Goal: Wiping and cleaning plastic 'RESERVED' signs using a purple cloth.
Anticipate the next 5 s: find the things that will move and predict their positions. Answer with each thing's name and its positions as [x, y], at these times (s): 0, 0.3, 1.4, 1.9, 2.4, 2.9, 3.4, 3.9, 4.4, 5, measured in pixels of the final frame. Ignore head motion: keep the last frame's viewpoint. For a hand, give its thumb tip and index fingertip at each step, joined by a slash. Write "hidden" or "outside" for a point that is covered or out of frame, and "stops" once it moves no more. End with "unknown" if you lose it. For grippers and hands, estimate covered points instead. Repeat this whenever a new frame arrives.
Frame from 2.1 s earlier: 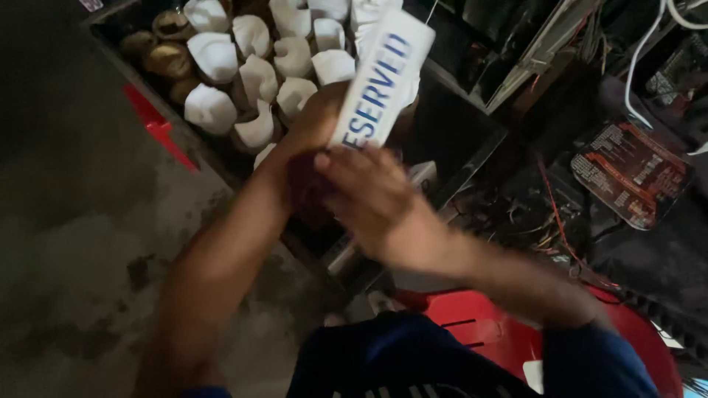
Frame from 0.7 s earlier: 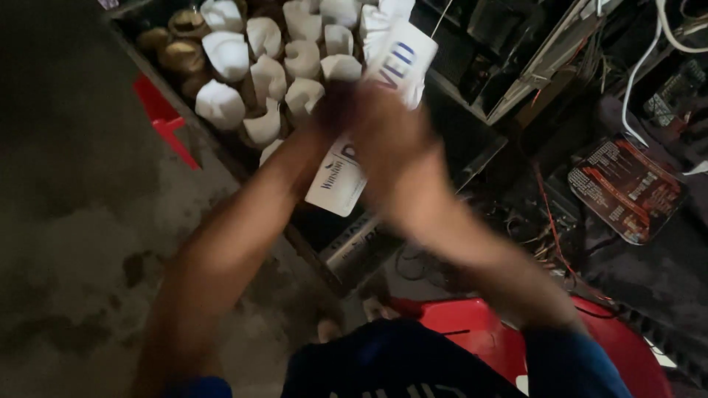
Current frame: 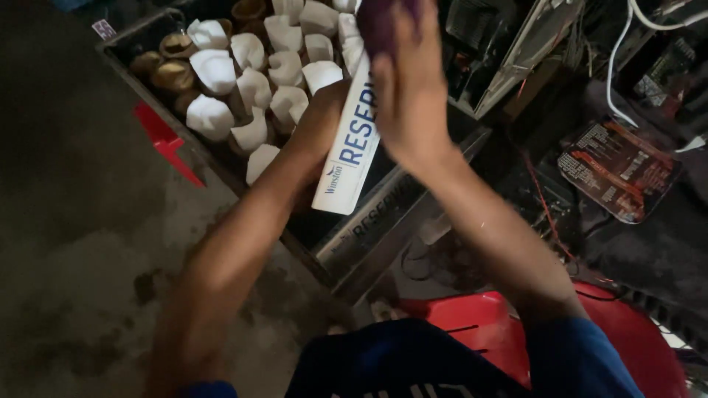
white plastic RESERVED sign: [360, 113] [371, 115] [323, 80] [346, 89] [386, 99] [384, 111] [388, 96] [379, 127] [362, 134] [325, 78]
purple cloth: [383, 28] [433, 35] [355, 137] [359, 134] [429, 35] [394, 54] [453, 38] [411, 72] [396, 109] [331, 136]
left hand: [365, 84]/[379, 95] [364, 91]/[380, 107] [314, 67]/[337, 73] [342, 75]/[366, 85] [384, 103]/[385, 101] [371, 100]/[381, 100] [380, 150]/[356, 78] [374, 146]/[373, 105] [385, 132]/[370, 94] [345, 79]/[349, 60]
right hand: [371, 69]/[381, 24] [391, 30]/outside [341, 141]/[346, 143] [364, 147]/[348, 117] [404, 56]/[421, 3] [405, 76]/[393, 31] [419, 40]/[425, 38] [393, 89]/[399, 78] [369, 135]/[374, 94] [332, 172]/[357, 76]

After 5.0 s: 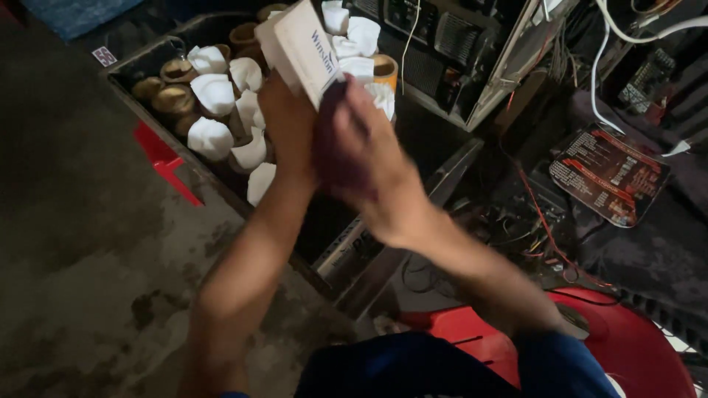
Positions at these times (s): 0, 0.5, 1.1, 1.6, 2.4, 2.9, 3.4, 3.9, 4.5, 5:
white plastic RESERVED sign: [330, 91] [344, 116] [340, 131] [335, 127] [342, 125] [351, 144] [354, 99] [331, 102] [338, 114] [328, 115]
purple cloth: [337, 146] [325, 173] [338, 191] [316, 188] [331, 192] [303, 53] [363, 160] [403, 128] [347, 92] [335, 120]
left hand: [349, 91]/[352, 73] [314, 72]/[340, 56] [337, 87]/[334, 69] [337, 99]/[325, 70] [351, 94]/[339, 79] [344, 107]/[345, 94] [328, 83]/[315, 65] [295, 61]/[322, 58] [314, 71]/[344, 61] [282, 70]/[323, 59]
right hand: [339, 181]/[363, 89] [333, 185]/[332, 114] [345, 203]/[340, 140] [332, 197]/[314, 137] [351, 219]/[335, 163] [306, 74]/[301, 2] [363, 191]/[374, 130] [375, 144]/[396, 115] [345, 118]/[348, 94] [339, 162]/[330, 134]

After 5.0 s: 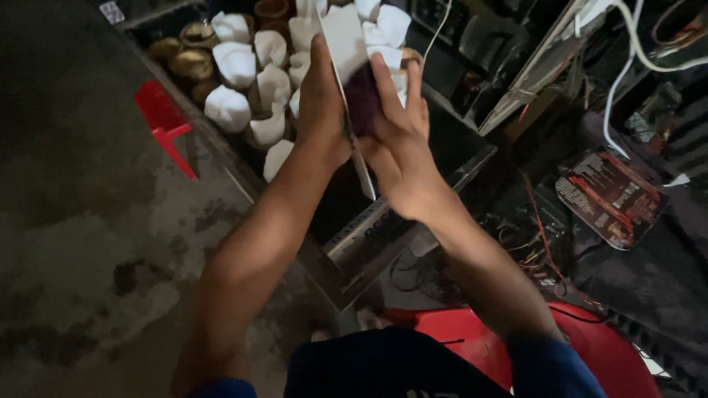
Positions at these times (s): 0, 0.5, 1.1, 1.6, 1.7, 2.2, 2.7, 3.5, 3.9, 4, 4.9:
white plastic RESERVED sign: [352, 97] [355, 79] [366, 114] [367, 93] [364, 83] [368, 120] [344, 90] [334, 73] [365, 79] [359, 85] [347, 97]
purple cloth: [363, 102] [364, 79] [362, 29] [385, 135] [379, 121] [361, 10] [387, 165] [360, 73] [379, 119] [366, 93] [405, 182]
left hand: [312, 44]/[352, 38] [315, 33]/[361, 22] [328, 55]/[364, 47] [319, 40]/[373, 51] [320, 42]/[373, 37] [326, 55]/[361, 50] [300, 40]/[346, 46] [356, 33]/[373, 24] [341, 39]/[364, 23] [338, 50]/[370, 37] [298, 50]/[358, 57]
right hand: [363, 146]/[356, 117] [360, 114]/[355, 94] [364, 74]/[357, 52] [385, 170]/[378, 150] [379, 139]/[369, 115] [350, 63]/[343, 19] [401, 198]/[386, 171] [357, 126]/[353, 84] [380, 136]/[371, 105] [371, 107]/[361, 77] [389, 154]/[395, 155]

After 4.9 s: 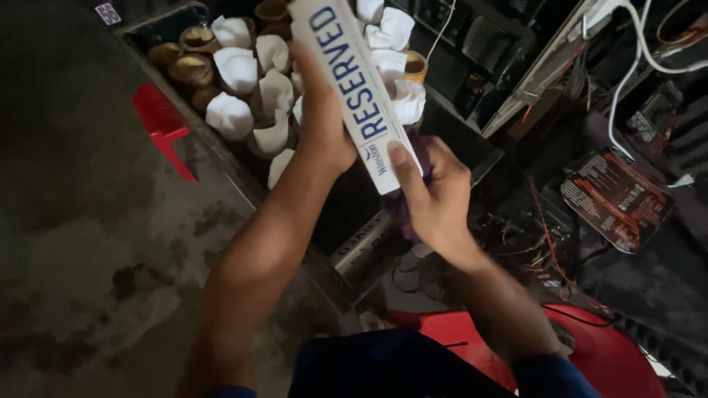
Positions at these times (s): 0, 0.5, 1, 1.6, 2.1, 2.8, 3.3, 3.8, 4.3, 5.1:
white plastic RESERVED sign: [354, 94] [330, 90] [387, 107] [382, 111] [393, 70] [371, 57] [327, 87] [354, 100] [351, 58] [341, 68]
purple cloth: [412, 182] [425, 205] [375, 25] [398, 27] [444, 41] [373, 122] [344, 160] [335, 20] [361, 105] [469, 161]
left hand: [305, 44]/[366, 52] [335, 68]/[355, 65] [385, 70]/[389, 67] [380, 63]/[393, 66] [374, 65]/[382, 38] [347, 65]/[380, 44] [315, 51]/[362, 31] [324, 65]/[356, 51] [338, 58]/[370, 42] [292, 50]/[342, 41]
right hand: [396, 154]/[402, 155] [392, 200]/[419, 196] outside [392, 14]/outside [418, 40]/[440, 18] [390, 108]/[381, 73] [362, 168]/[355, 139] [358, 9]/outside [376, 115]/[370, 88] [481, 157]/[468, 157]

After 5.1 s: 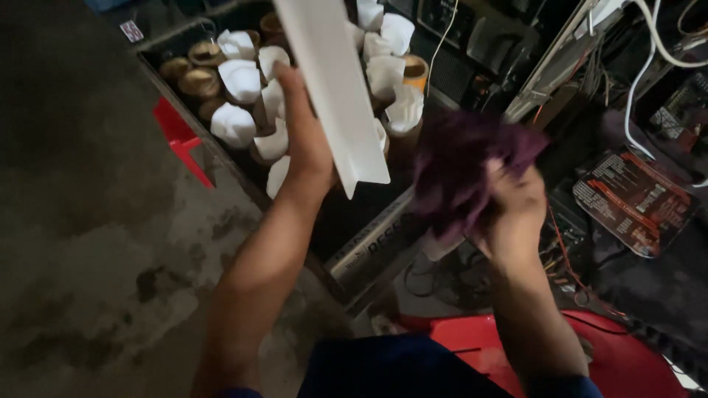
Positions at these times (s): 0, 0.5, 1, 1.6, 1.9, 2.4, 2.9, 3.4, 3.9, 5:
white plastic RESERVED sign: [334, 86] [369, 92] [370, 108] [384, 107] [377, 106] [371, 89] [388, 95] [358, 89] [395, 119] [417, 115]
purple cloth: [467, 168] [394, 144] [407, 145] [405, 172] [400, 151] [385, 136] [404, 55] [411, 185] [387, 57] [443, 67]
left hand: [286, 74]/[333, 62] [360, 90]/[361, 62] [364, 90]/[362, 70] [341, 85]/[365, 90] [345, 86]/[367, 92] [347, 95]/[378, 79] [367, 98]/[378, 96] [366, 81]/[369, 82] [398, 122]/[401, 96] [400, 109]/[401, 121]
right hand: [479, 164]/[466, 164] [383, 141]/[392, 114] [387, 127]/[393, 115] [374, 183]/[387, 145] [379, 147]/[400, 116] [382, 132]/[395, 91] [401, 15]/[423, 20] [405, 176]/[414, 130] [400, 51]/[397, 16] [461, 13]/outside

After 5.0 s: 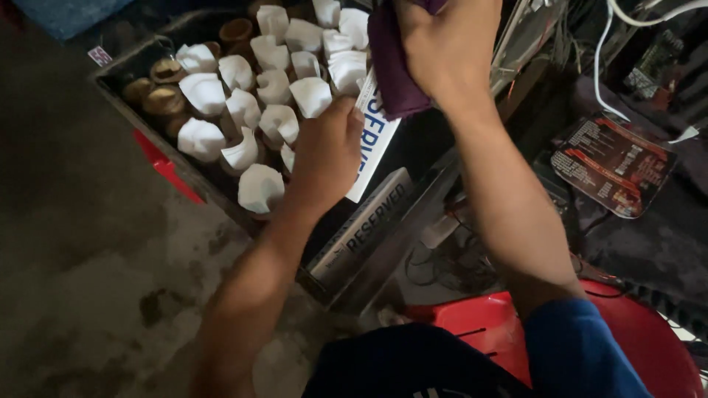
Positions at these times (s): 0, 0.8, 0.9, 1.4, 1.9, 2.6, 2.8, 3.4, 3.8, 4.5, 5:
white plastic RESERVED sign: [378, 111] [359, 101] [334, 101] [349, 97] [370, 123] [356, 152] [362, 175] [358, 217] stops
purple cloth: [396, 61] [335, 152] [320, 174] [356, 172] [394, 49] [468, 94] [431, 105] [416, 127] [414, 123] [450, 98] [397, 111]
white plastic RESERVED sign: [364, 227] [364, 227] [364, 227] [364, 227] [364, 227] [364, 227] [364, 227] [364, 227] [364, 227] [391, 227] [375, 154]
left hand: [359, 106]/[364, 118] [351, 107]/[373, 100] [352, 107]/[374, 104] [364, 118]/[382, 127] [376, 121]/[374, 86] [371, 143]/[352, 134] [373, 177]/[353, 173] [358, 220]/[359, 221] [356, 228]/[352, 222] [397, 231]/[381, 227] [374, 124]/[392, 137]

